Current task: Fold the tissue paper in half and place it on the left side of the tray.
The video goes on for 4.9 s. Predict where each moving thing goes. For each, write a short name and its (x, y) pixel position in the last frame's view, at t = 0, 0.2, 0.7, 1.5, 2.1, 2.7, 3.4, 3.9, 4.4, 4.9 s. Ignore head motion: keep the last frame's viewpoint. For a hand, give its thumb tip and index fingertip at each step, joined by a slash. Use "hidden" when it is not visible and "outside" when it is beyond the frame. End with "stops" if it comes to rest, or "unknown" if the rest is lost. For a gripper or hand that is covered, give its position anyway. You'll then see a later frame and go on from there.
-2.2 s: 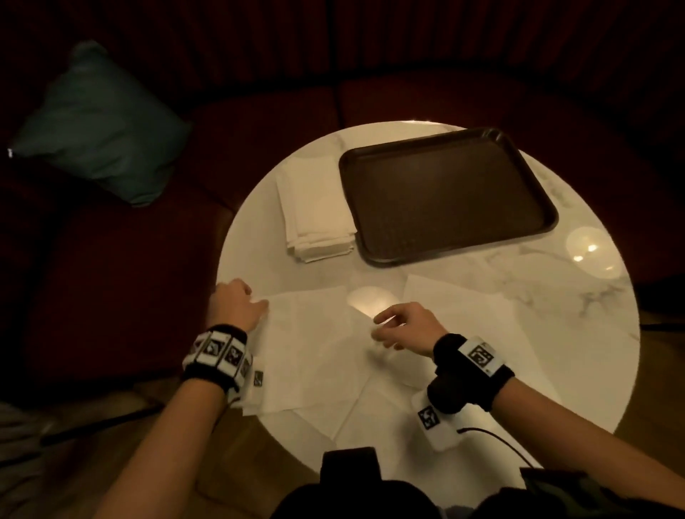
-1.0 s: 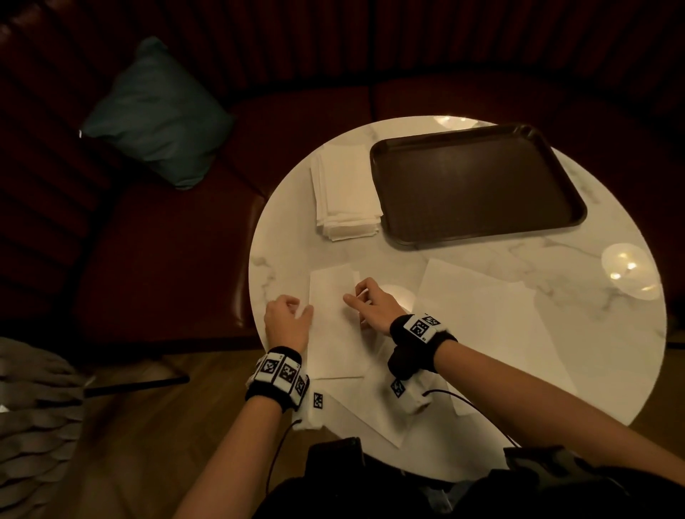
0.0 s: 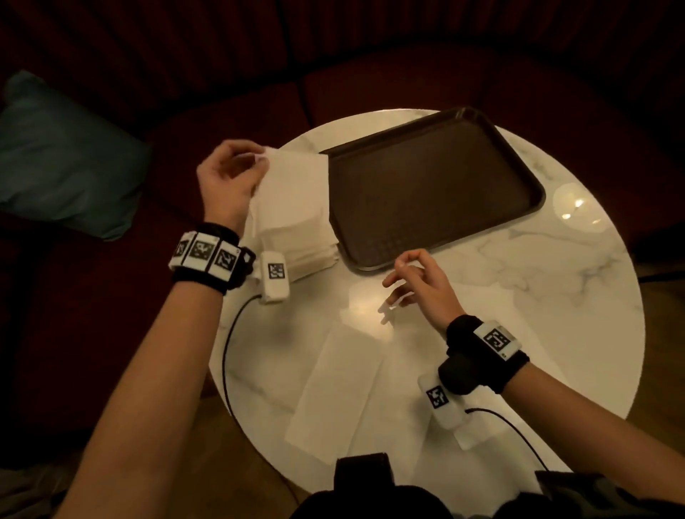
white tissue sheet: (293, 195) (300, 188) (295, 210) (295, 227) (295, 227) hidden hidden hidden hidden hidden
white tissue sheet: (337, 391) (337, 391) (337, 391) (334, 377) (347, 366) (305, 215) (290, 215) stops
white tissue sheet: (492, 369) (492, 369) (492, 369) (492, 369) (492, 369) (492, 369) (492, 369) (492, 369) (510, 376) (616, 306)
white tissue sheet: (433, 345) (433, 345) (433, 345) (433, 345) (433, 345) (433, 345) (433, 345) (469, 346) (466, 345) (443, 348)
left hand: (267, 165)/(263, 153) (284, 185)/(280, 174) (284, 222)/(275, 208) (376, 407)/(359, 406) (335, 355)/(338, 345) (297, 208)/(284, 181) (358, 249)/(360, 238) (458, 332)/(435, 311) (432, 317)/(416, 299) (418, 332)/(404, 308)
right hand: (397, 263)/(397, 268) (412, 251)/(411, 257) (374, 293)/(372, 292) (374, 378)/(368, 375) (360, 349)/(373, 293) (395, 268)/(402, 239) (495, 319)/(501, 298) (486, 333)/(508, 298) (517, 323)/(529, 319) (612, 251)/(615, 239)

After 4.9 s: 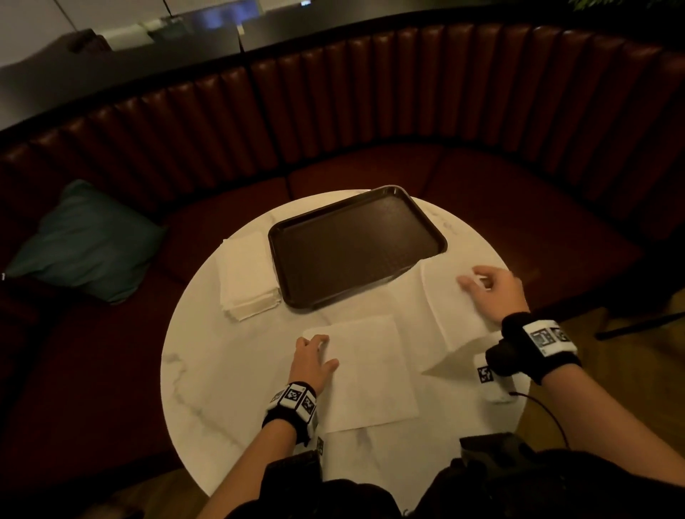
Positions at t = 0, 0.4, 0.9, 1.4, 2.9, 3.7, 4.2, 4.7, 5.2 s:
white tissue sheet: (447, 310) (411, 264) (331, 314) (233, 260) (246, 264) (246, 264) (246, 264) hidden hidden
white tissue sheet: (362, 373) (370, 383) (370, 383) (370, 383) (353, 370) (357, 365) (290, 336) (239, 248) (251, 269)
left hand: (337, 357)/(328, 338) (354, 266)/(392, 280) (332, 315)/(323, 282) (238, 293)/(216, 268) (336, 369)/(312, 370) (362, 339)/(355, 347) (274, 324)/(282, 332) (216, 240)/(206, 228) (243, 260)/(219, 270)
right hand: (459, 275)/(471, 268) (423, 247)/(413, 240) (336, 282)/(348, 274) (250, 241)/(260, 220) (371, 370)/(390, 364) (361, 334)/(368, 348) (290, 313)/(288, 281) (249, 240)/(240, 222) (250, 260)/(254, 245)

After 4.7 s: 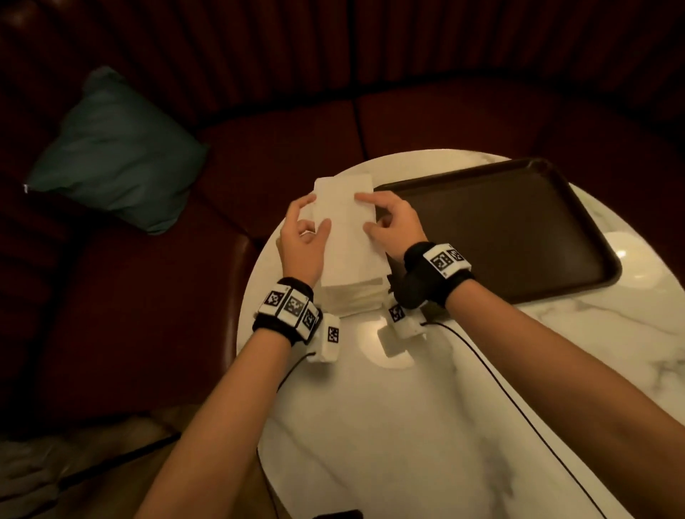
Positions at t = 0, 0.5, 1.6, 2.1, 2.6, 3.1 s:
white tissue sheet: (348, 230) (346, 252) hidden hidden hidden hidden
stack of folded white tissues: (349, 262) (349, 262) (355, 239) (414, 227) (424, 243) (419, 243)
left hand: (327, 220)/(315, 200) (343, 241)/(305, 243) (357, 223)/(343, 224) (410, 223)/(365, 205) (397, 219)/(385, 212) (411, 225)/(389, 208)
right hand: (368, 225)/(358, 196) (350, 240)/(353, 219) (368, 231)/(382, 213) (436, 227)/(449, 203) (451, 221)/(452, 216) (442, 227)/(447, 216)

